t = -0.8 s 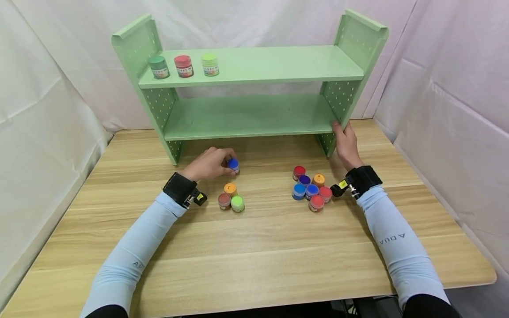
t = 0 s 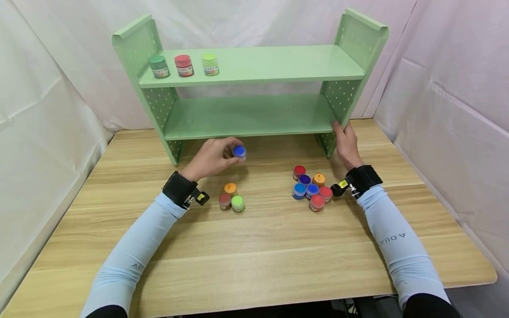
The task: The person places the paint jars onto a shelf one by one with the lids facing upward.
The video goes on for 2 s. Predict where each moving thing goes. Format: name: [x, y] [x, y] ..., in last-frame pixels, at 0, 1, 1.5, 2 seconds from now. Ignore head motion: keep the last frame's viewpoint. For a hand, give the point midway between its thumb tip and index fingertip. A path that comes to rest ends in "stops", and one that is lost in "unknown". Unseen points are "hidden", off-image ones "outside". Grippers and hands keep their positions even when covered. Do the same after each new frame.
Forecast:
blue paint jar: [239, 153] [238, 139] [238, 119] [231, 84]
left hand: [242, 154] [239, 139] [239, 119] [231, 83]

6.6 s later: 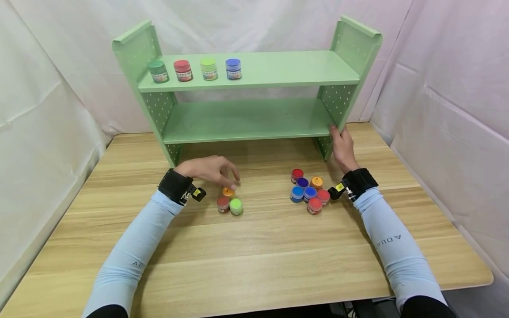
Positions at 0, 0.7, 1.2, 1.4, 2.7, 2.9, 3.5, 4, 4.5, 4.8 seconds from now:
orange paint jar: [228, 193] [229, 193] [233, 189] [234, 183] [236, 173] [236, 173] [237, 173] [237, 172] [239, 171] [241, 166]
left hand: [236, 186] [235, 192] [236, 186] [237, 179] [238, 175] [238, 175] [239, 175] [239, 175] [241, 172] [243, 168]

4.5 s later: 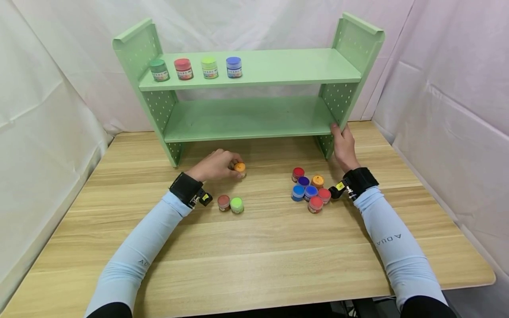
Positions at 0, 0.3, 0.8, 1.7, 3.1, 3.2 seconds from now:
orange paint jar: [240, 170] [241, 165] [245, 159] [249, 143] [260, 80] [259, 76]
left hand: [242, 171] [244, 167] [246, 160] [251, 145] [262, 80] [261, 74]

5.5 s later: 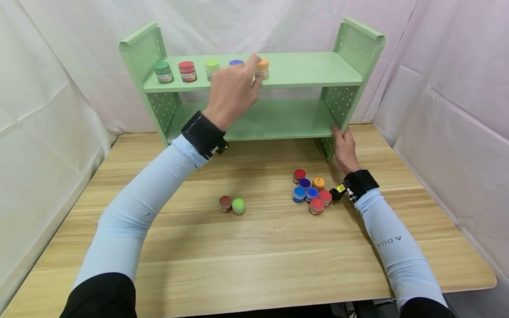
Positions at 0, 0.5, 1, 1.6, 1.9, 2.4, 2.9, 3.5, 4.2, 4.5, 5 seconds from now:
lime green paint jar: [239, 207] [239, 207] [239, 207] [239, 207] [239, 207] [239, 207] [238, 206] [240, 197] [240, 177] stops
left hand: [259, 68] [254, 107] [250, 147] [244, 168] [244, 177] [245, 180] [244, 200] [241, 196] [239, 173] [241, 169] [242, 175]

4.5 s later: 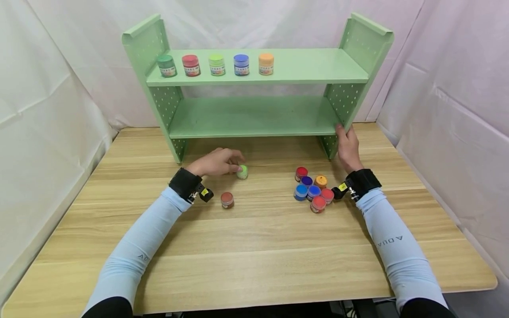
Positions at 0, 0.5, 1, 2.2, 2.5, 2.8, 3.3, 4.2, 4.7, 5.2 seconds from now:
lime green paint jar: [242, 172] [242, 172] [243, 171] [247, 157] [251, 152] [259, 141] [273, 114] [290, 72] [288, 68] [289, 64]
left hand: [243, 166] [244, 172] [246, 173] [250, 156] [254, 152] [263, 141] [276, 114] [293, 69] [293, 66] [292, 61]

